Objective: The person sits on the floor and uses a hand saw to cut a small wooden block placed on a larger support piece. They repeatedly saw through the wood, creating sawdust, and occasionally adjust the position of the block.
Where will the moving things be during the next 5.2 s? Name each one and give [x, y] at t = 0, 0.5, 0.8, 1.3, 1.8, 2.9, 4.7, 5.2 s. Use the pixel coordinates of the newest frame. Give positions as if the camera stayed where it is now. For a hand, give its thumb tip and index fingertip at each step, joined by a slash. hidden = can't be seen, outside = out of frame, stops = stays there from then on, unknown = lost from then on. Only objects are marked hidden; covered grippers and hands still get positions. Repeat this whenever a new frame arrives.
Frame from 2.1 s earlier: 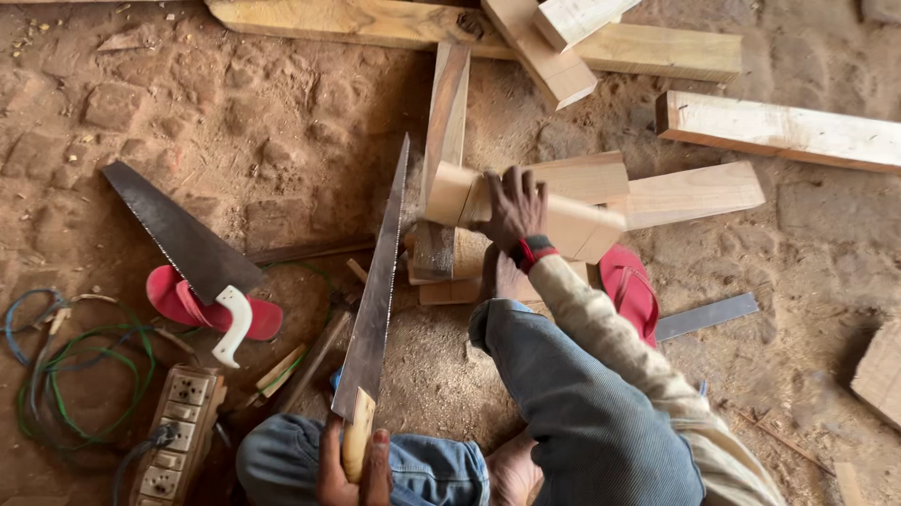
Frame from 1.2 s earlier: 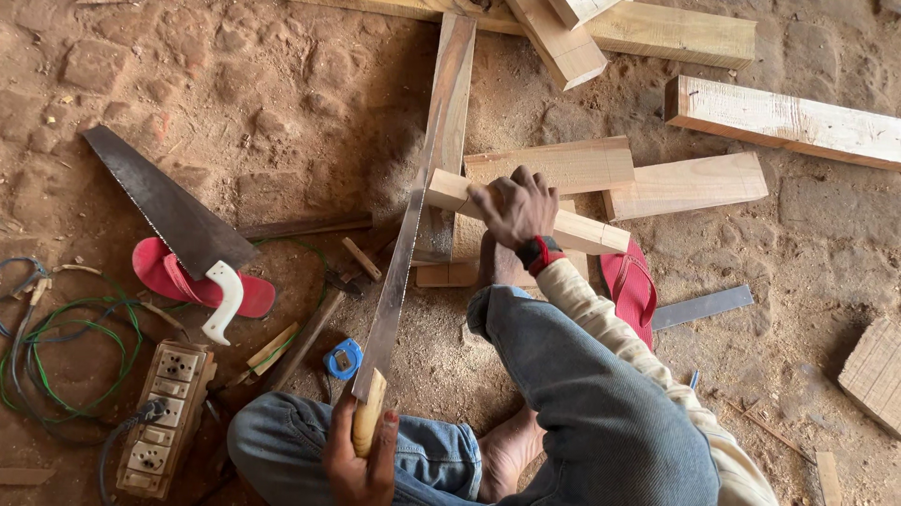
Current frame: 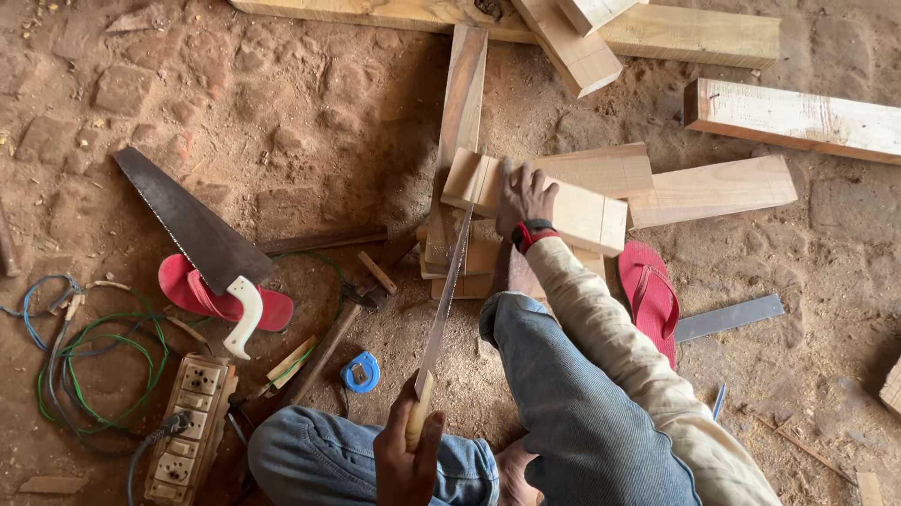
hand saw with yellowish wooden handle: [443, 309] [458, 279] [488, 178] [454, 296] [456, 279] [454, 283] [310, 332] hidden
left hand: [435, 415]/[416, 380] [445, 376]/[433, 345] [485, 235]/[474, 205] [443, 392]/[430, 356] [447, 375]/[429, 341] [435, 373]/[425, 336] [297, 438]/[262, 412] unknown
right hand: [522, 224]/[503, 158] [505, 194]/[505, 157] [502, 220]/[509, 161] [505, 222]/[509, 169] [502, 219]/[510, 161] [506, 222]/[511, 165] [485, 217]/[508, 154] [480, 215]/[498, 149]

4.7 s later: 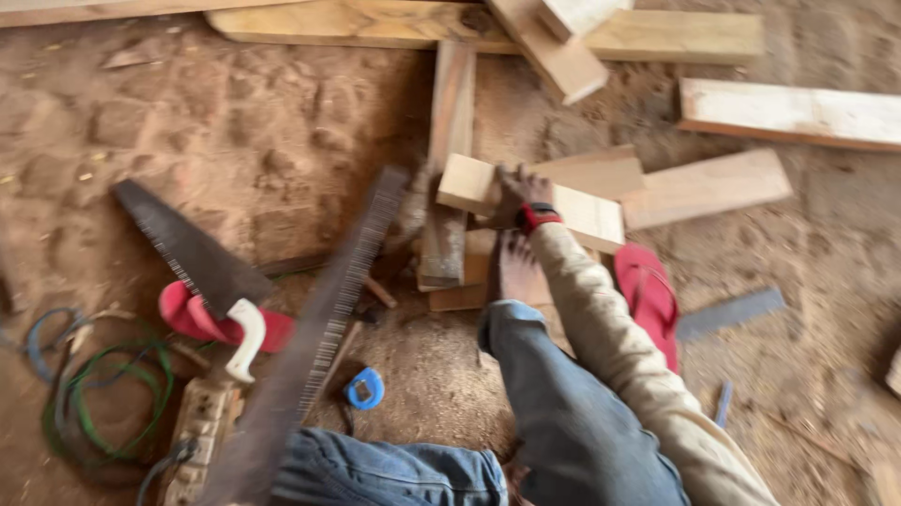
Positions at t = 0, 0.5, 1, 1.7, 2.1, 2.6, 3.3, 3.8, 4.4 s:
hand saw with yellowish wooden handle: [313, 351] hidden hidden [324, 320] [342, 315] [399, 328] [423, 341] [412, 324] [375, 305]
pale wooden block with scored lines: [531, 204] [534, 214] [671, 193] [768, 383] [774, 376] stops
tan wooden block with darker edge: [577, 174] [577, 174] [577, 174] [577, 174] [577, 174] [555, 183] [560, 188] [573, 190] [531, 197]
light wooden plank with pencil lines: [480, 257] [480, 257] [480, 257] [480, 257] [480, 257] [480, 257] [501, 256] [494, 263] [494, 263]
right hand: [481, 227]/[501, 163] [477, 225]/[490, 158] [601, 206]/[618, 139] [725, 344]/[770, 311] [648, 221]/[667, 179] [546, 207]/[531, 160] [545, 236]/[547, 222] [555, 222]/[546, 156] [512, 228]/[505, 172]

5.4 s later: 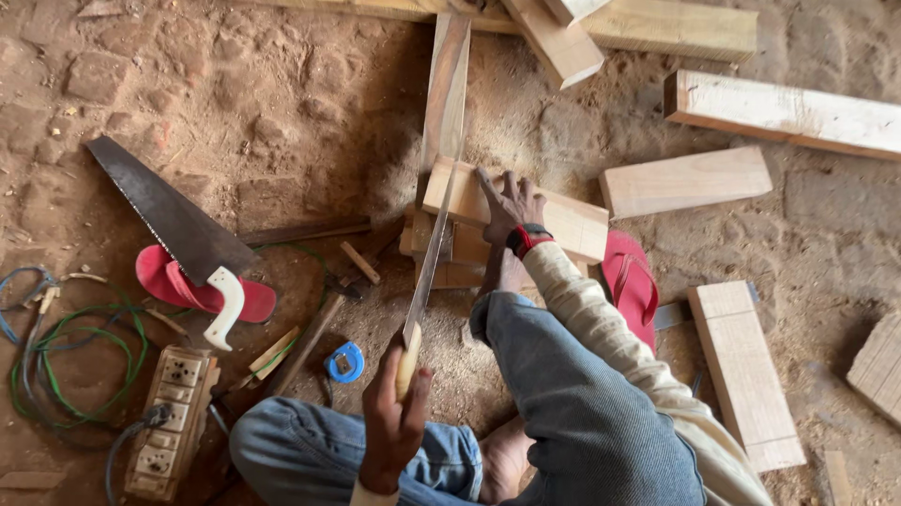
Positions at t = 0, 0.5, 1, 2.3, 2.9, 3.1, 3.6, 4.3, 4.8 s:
hand saw with yellowish wooden handle: [429, 267] [440, 245] [458, 212] [442, 256] [426, 296] [438, 255] [432, 279] [435, 265] [464, 164]
left hand: [423, 371]/[412, 341] [430, 344]/[425, 327] [456, 279]/[443, 255] [431, 349]/[425, 333] [414, 396]/[408, 383] [428, 346]/[424, 332] [422, 372]/[409, 342] [429, 351]/[417, 330] [460, 233]/[453, 224]
right hand: [487, 237]/[479, 168] [478, 241]/[481, 167] [484, 239]/[480, 168] [478, 242]/[477, 173] [477, 240]/[477, 175] [481, 235]/[478, 174] [485, 228]/[474, 174] [488, 217]/[478, 171] [477, 227]/[473, 171]

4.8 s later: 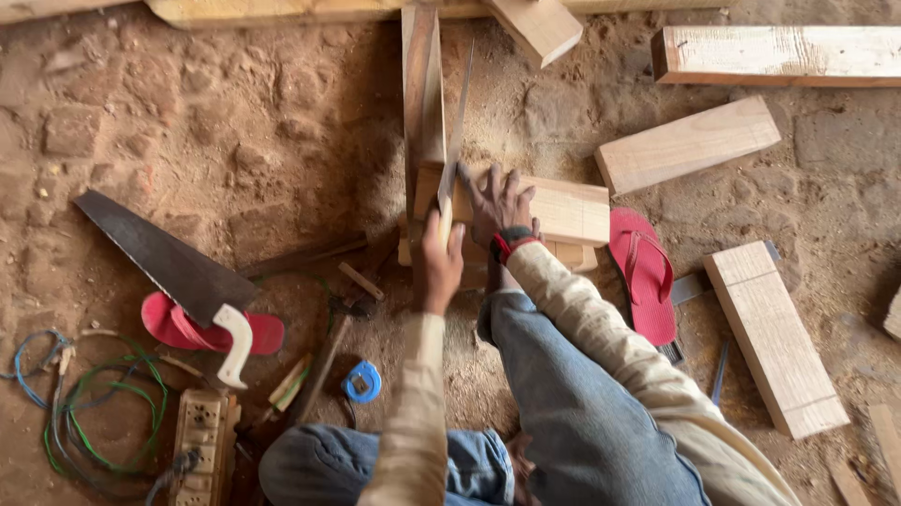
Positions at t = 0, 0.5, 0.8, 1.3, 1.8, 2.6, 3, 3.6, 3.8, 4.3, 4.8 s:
hand saw with yellowish wooden handle: [452, 162] [438, 282] [455, 159] [442, 256] [441, 282] [435, 300] [454, 156] [453, 174] [450, 189] [450, 184] [438, 293]
left hand: [458, 233]/[451, 225] [441, 375]/[422, 349] [463, 227]/[448, 211] [447, 339]/[437, 318] [444, 373]/[428, 350] [438, 414]/[418, 384] [461, 239]/[447, 222] [459, 249]/[449, 238] [456, 273]/[443, 251] [457, 257]/[445, 243] [440, 412]/[418, 381]

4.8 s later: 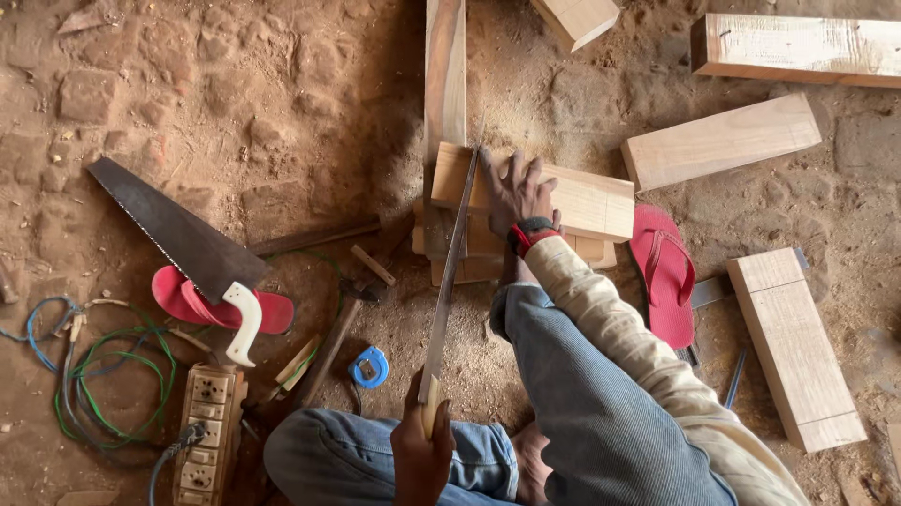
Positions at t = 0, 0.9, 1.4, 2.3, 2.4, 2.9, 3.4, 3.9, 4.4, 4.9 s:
hand saw with yellowish wooden handle: [449, 281] [463, 197] [449, 289] [464, 199] [472, 154] [449, 276] [451, 259] [474, 139] [450, 255] [445, 272]
left hand: [445, 401]/[425, 369] [463, 288]/[451, 269] [442, 398]/[422, 369] [465, 283]/[457, 266] [472, 231]/[466, 224] [442, 390]/[424, 358] [446, 362]/[429, 331] [472, 224]/[460, 214] [446, 356]/[433, 331] [440, 378]/[421, 351]
right hand: [503, 213]/[488, 154] [504, 206]/[487, 150] [505, 208]/[493, 152] [535, 192]/[520, 144] [554, 190]/[530, 144] [531, 179]/[519, 140] [512, 179]/[508, 141] [507, 188]/[501, 147] [530, 183]/[511, 145] [513, 177]/[501, 136]

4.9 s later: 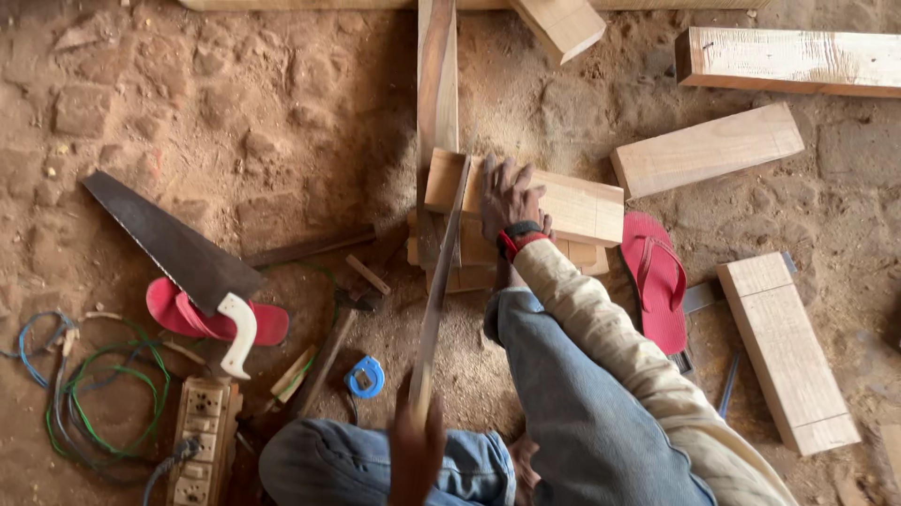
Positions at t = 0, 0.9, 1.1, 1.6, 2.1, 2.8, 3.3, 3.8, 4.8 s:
hand saw with yellowish wooden handle: [441, 281] [444, 286] [463, 182] [443, 298] [449, 233] [453, 219] [463, 175] [436, 290] [468, 149]
left hand: [436, 388]/[417, 361] [433, 413]/[411, 383] [464, 262]/[452, 243] [432, 427]/[413, 397] [444, 333]/[435, 308] [447, 311]/[438, 288] [463, 250]/[452, 237] [428, 406]/[410, 373] [467, 227]/[451, 208]
right hand: [506, 187]/[494, 146] [498, 198]/[498, 153] [493, 200]/[495, 147] [503, 189]/[499, 154] [504, 186]/[499, 149] [519, 183]/[512, 146] [504, 184]/[495, 148] [525, 186]/[510, 152] [495, 198]/[492, 148]

